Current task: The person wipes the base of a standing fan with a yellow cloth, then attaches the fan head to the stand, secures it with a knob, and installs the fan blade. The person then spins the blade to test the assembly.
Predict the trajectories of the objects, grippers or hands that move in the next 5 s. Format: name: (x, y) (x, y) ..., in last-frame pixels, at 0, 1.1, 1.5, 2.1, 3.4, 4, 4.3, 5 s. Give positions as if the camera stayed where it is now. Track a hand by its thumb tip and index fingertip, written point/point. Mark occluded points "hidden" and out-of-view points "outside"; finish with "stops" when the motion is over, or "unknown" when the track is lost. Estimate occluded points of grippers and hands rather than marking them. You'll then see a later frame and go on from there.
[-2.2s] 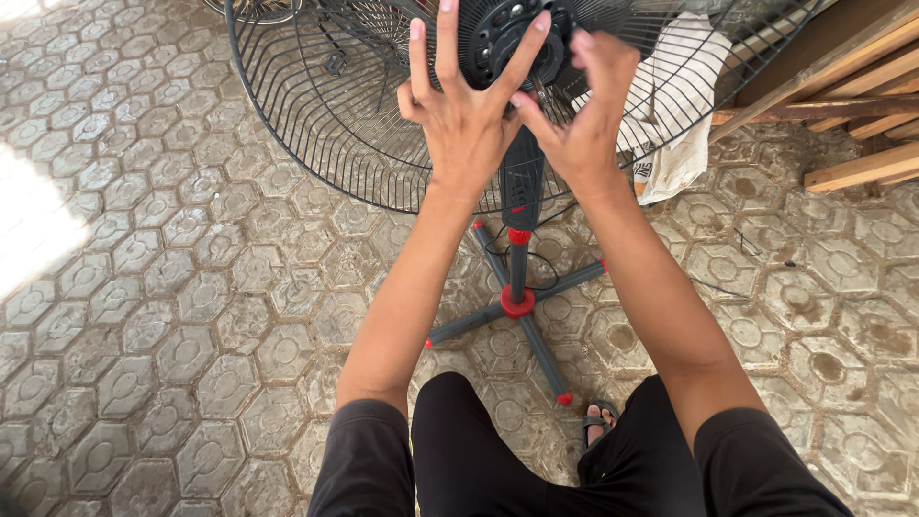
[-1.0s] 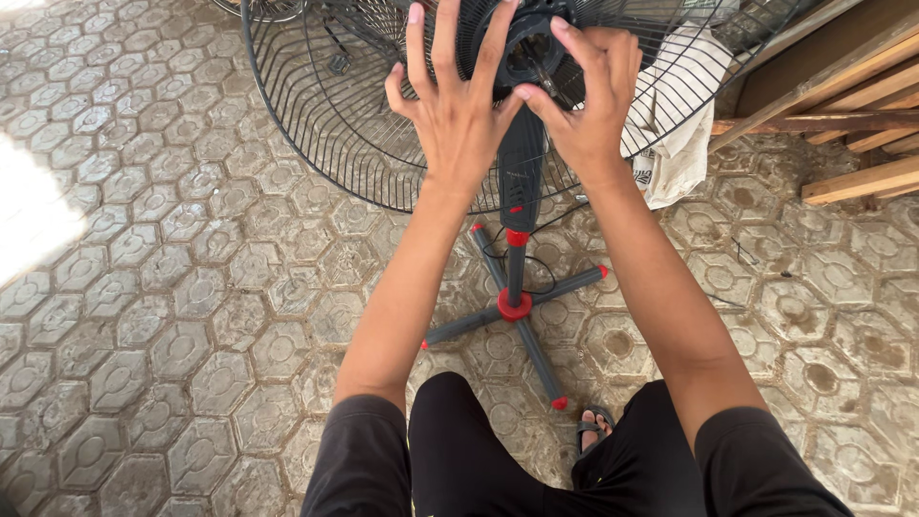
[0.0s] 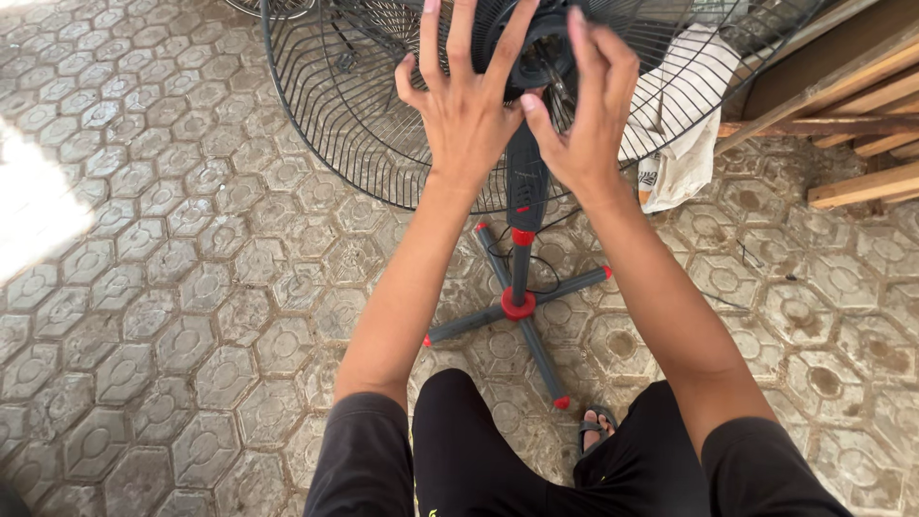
black wire rear fan grille: (531, 43) (538, 34) (541, 30) (538, 40) (539, 33) (540, 31) (538, 29) (545, 26)
left hand: (521, 81)/(524, 10) (531, 87)/(531, 9) (530, 81)/(532, 5) (517, 101)/(515, 33) (519, 90)/(511, 38) (522, 86)/(515, 33) (519, 87)/(526, 38) (526, 83)/(531, 30)
right hand: (535, 95)/(575, 49) (556, 84)/(592, 28) (531, 92)/(581, 40) (526, 99)/(570, 25) (538, 85)/(587, 45) (542, 85)/(584, 28) (543, 80)/(587, 65) (543, 86)/(570, 14)

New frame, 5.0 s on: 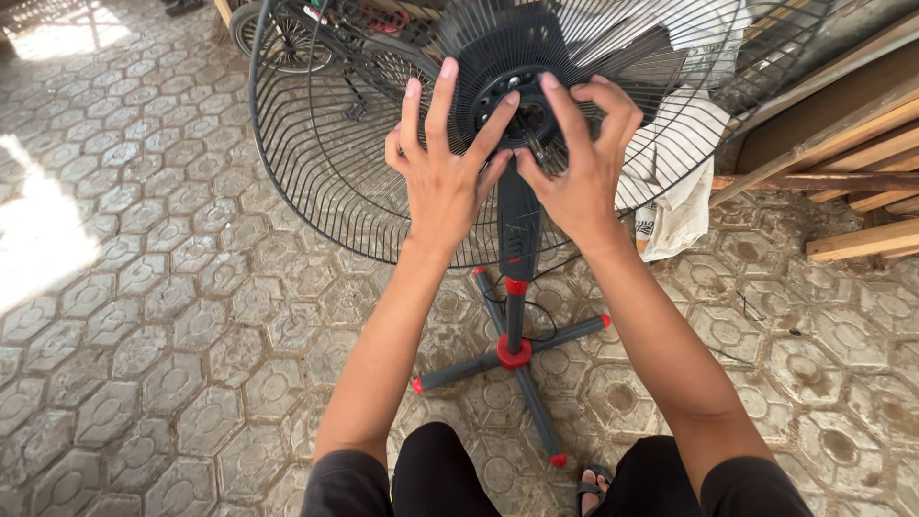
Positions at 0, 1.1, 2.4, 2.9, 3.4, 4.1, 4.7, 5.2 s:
black plastic locking ring: (527, 118) (522, 123) (518, 130) stops
black wire rear fan grille: (523, 98) (522, 103) (522, 108) (518, 110) (522, 109) (522, 118) (524, 124) (521, 117)
left hand: (508, 147)/(508, 102) (494, 163)/(481, 115) (503, 151)/(492, 105) (471, 132)/(477, 114) (484, 146)/(480, 123) (474, 164)/(473, 134) (487, 183)/(475, 136) (485, 185)/(486, 118)
right hand: (525, 150)/(546, 89) (510, 161)/(559, 121) (541, 171)/(558, 131) (506, 161)/(536, 99) (493, 155)/(555, 114) (493, 161)/(520, 106) (513, 163)/(558, 117) (510, 168)/(554, 124)

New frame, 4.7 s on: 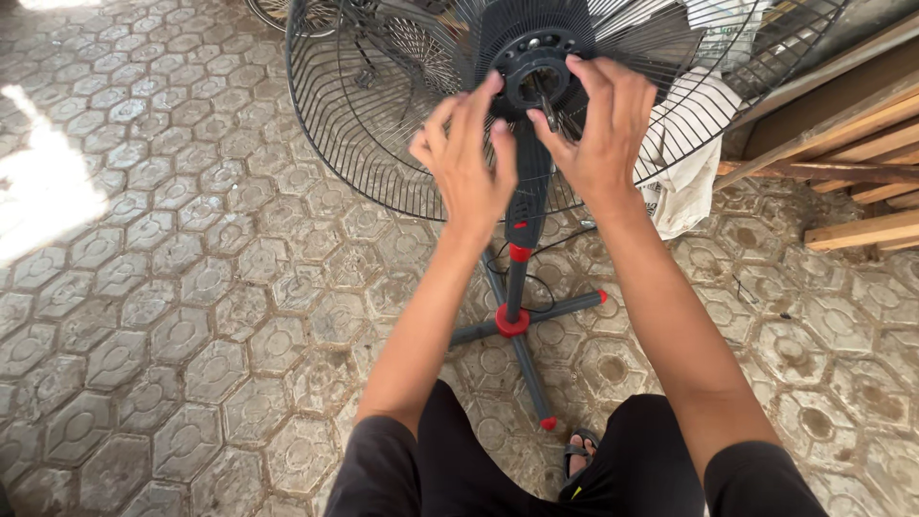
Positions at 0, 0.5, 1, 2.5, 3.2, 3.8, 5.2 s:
left hand: (504, 125)/(496, 75) (501, 129)/(507, 59) (491, 127)/(473, 90) (526, 109)/(511, 59) (492, 87)/(488, 76) (517, 117)/(503, 62) (506, 140)/(493, 87)
right hand: (529, 110)/(575, 61) (525, 117)/(571, 70) (530, 112)/(524, 64) (562, 133)/(571, 78) (509, 108)/(561, 52) (515, 106)/(564, 64) (530, 113)/(515, 70)

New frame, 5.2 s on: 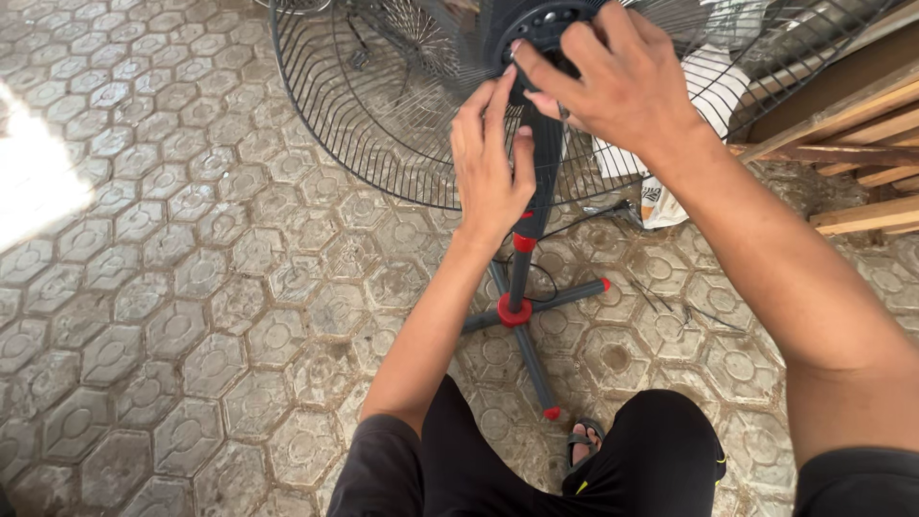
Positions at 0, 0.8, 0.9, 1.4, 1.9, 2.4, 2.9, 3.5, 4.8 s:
black plastic locking ring: (553, 60) (556, 63) (558, 62) (559, 66) (564, 66) (568, 45) (562, 53) (554, 60) (554, 61)
left hand: (520, 132)/(507, 75) (531, 141)/(515, 77) (533, 141)/(516, 74) (529, 136)/(516, 70) (529, 97)/(528, 39) (531, 83)/(527, 30) (534, 111)/(520, 32) (531, 111)/(507, 56) (527, 118)/(508, 58)
right hand: (547, 103)/(533, 56) (539, 91)/(545, 38) (543, 89)/(551, 38) (536, 84)/(555, 31) (593, 91)/(559, 44) (560, 94)/(564, 45) (527, 73)/(575, 26) (529, 86)/(547, 34) (519, 74)/(579, 21)

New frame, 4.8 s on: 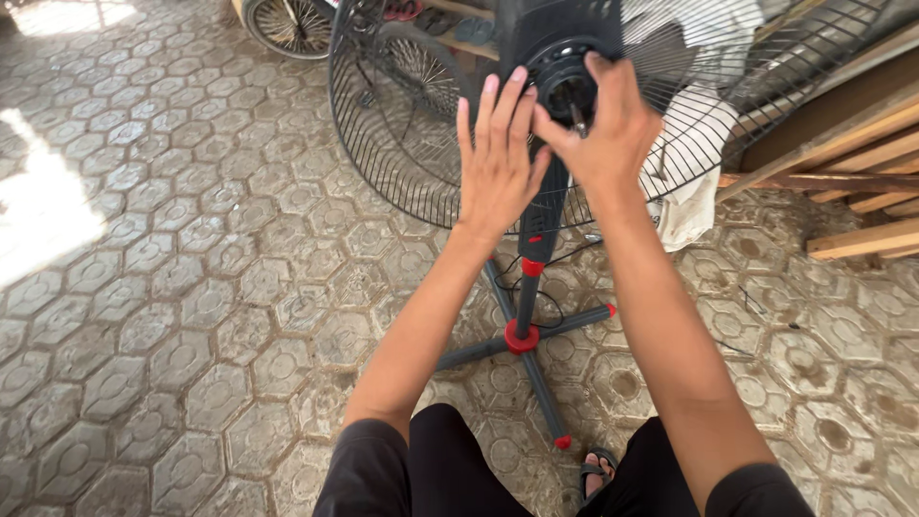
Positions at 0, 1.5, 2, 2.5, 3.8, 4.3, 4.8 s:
black wire rear fan grille: (574, 78) (574, 79) (571, 83) (570, 82) (543, 95) stops
left hand: (543, 145)/(528, 90) (510, 128)/(528, 93) (524, 135)/(530, 89) (542, 130)/(530, 99) (616, 139)/(583, 93) unknown
right hand: (537, 104)/(593, 57) (538, 91)/(586, 61) (555, 144)/(601, 96) (583, 123)/(598, 113) (645, 159)/(660, 94) unknown

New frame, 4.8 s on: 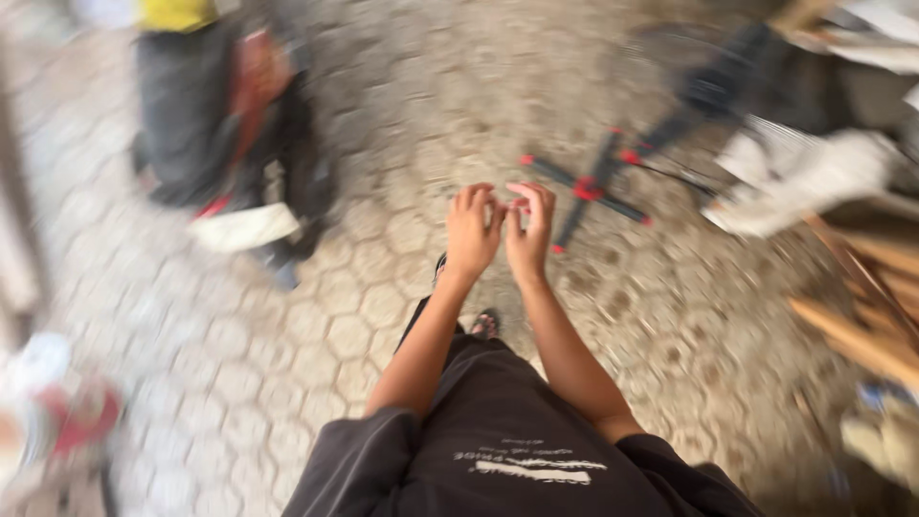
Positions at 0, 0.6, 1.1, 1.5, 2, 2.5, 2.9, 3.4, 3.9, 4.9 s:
left hand: (501, 206)/(494, 195) (243, 134)/(224, 113) (193, 37)/(175, 21) outside outside outside outside outside outside outside
right hand: (513, 205)/(513, 186) (248, 136)/(239, 124) (207, 26)/(196, 14) outside outside outside outside outside outside outside

